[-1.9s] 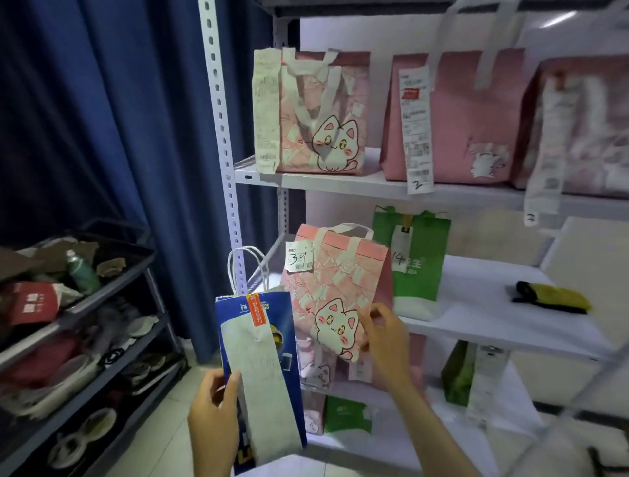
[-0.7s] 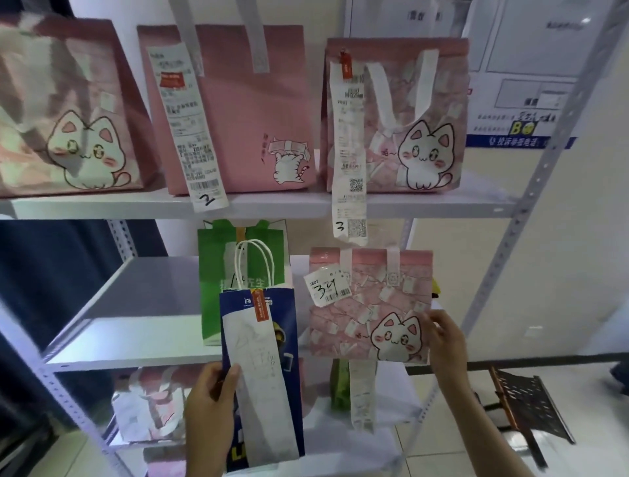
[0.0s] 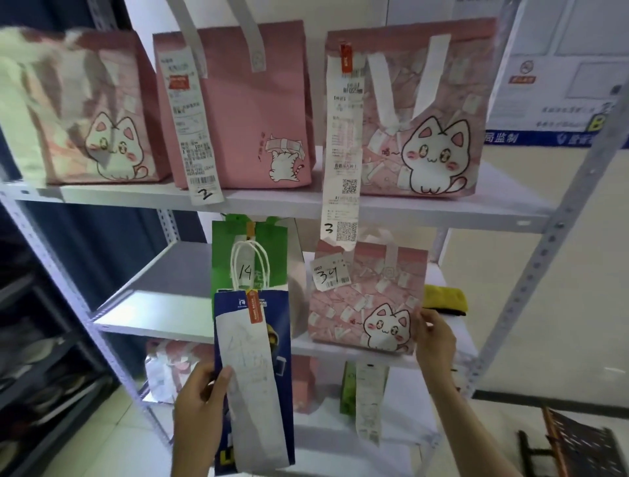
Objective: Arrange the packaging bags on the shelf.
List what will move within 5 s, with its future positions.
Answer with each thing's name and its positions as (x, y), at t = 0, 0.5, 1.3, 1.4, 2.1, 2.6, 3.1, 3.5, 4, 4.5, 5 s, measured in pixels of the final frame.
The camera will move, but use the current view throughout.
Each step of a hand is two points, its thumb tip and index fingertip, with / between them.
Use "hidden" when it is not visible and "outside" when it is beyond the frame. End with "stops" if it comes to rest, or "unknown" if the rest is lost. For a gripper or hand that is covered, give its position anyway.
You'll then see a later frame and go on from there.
blue paper bag with receipt: (253, 379) (206, 376) (171, 283) (174, 279) (183, 273) (177, 271) (174, 277) stops
left hand: (231, 366)/(229, 370) (160, 367)/(162, 374) (100, 274)/(101, 283) (107, 270)/(105, 280) (126, 262)/(127, 268) (120, 272)/(123, 269) (108, 359)/(113, 359) (125, 475)/outside outside (138, 460)/(140, 462) (169, 439)/(173, 441)
right hand: (418, 311)/(415, 314) (337, 321)/(335, 320) (199, 303)/(197, 304) (206, 301)/(202, 301) (219, 301)/(216, 303) (215, 318)/(213, 319) (225, 389)/(218, 394) (242, 475)/outside outside (208, 466)/(202, 473) (231, 444)/(226, 450)

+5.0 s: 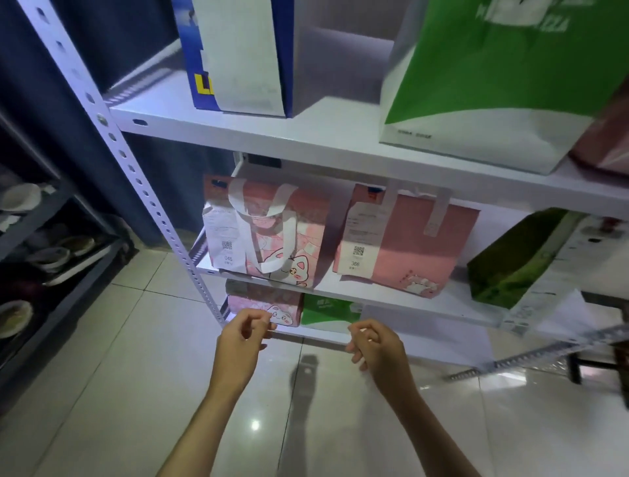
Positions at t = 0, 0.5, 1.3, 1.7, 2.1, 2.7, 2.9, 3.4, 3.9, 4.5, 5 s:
plain pink bag with white handles: (405, 241) (405, 241) (405, 241) (406, 240) (408, 249) (508, 360) (564, 391) (601, 416) (570, 381) (547, 283) (522, 271)
light green tea bag with long receipt: (536, 264) (536, 264) (536, 264) (536, 264) (536, 264) (536, 264) (536, 264) (546, 263) (449, 248) (419, 248) (427, 248)
left hand: (264, 319)/(270, 321) (353, 322)/(361, 324) (391, 311)/(397, 310) (369, 266)/(346, 241) (364, 229)/(349, 227) (430, 260)/(440, 273) (530, 249)/(524, 248) (541, 230)/(541, 237) (439, 231)/(446, 227) (406, 225)/(408, 229) (415, 235)/(416, 239)
right hand: (357, 330)/(351, 337) (431, 338)/(427, 341) (482, 342)/(478, 344) (457, 290)/(458, 279) (446, 272)/(445, 266) (594, 368)/(579, 375) outside outside outside outside/(616, 296) (581, 298)/(593, 279)

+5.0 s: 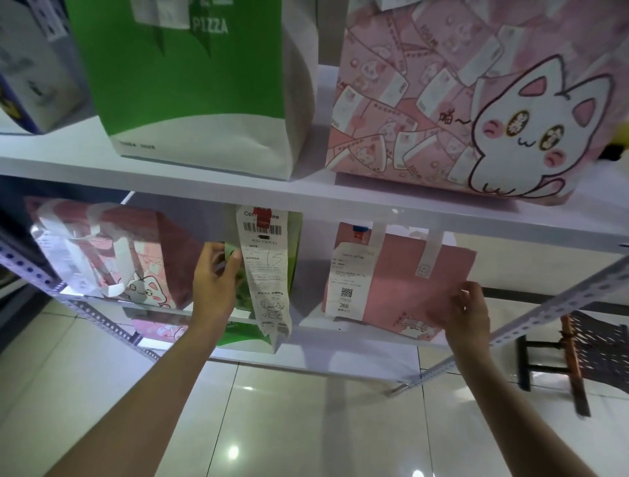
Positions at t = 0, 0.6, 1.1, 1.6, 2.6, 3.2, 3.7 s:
plain pink bag with white handles: (398, 280) (386, 274) (386, 265) stops
small green and white bag: (246, 336) (246, 336) (246, 336) (246, 336) (249, 334) (264, 337) (264, 337)
pink patterned cat bag with small label: (157, 326) (157, 326) (157, 326) (157, 326) (157, 326) (161, 325) (170, 327)
left hand: (241, 251)/(236, 255) (241, 251)/(237, 256) (222, 324)/(222, 323) (194, 360)/(195, 360) (227, 329)/(230, 324) (205, 324)/(194, 331) (207, 325)/(202, 331)
right hand: (439, 307)/(450, 286) (428, 283)/(436, 273) (413, 354)/(417, 341) (295, 398)/(287, 392) (266, 339)/(274, 327) (282, 361)/(278, 358) (287, 365)/(279, 365)

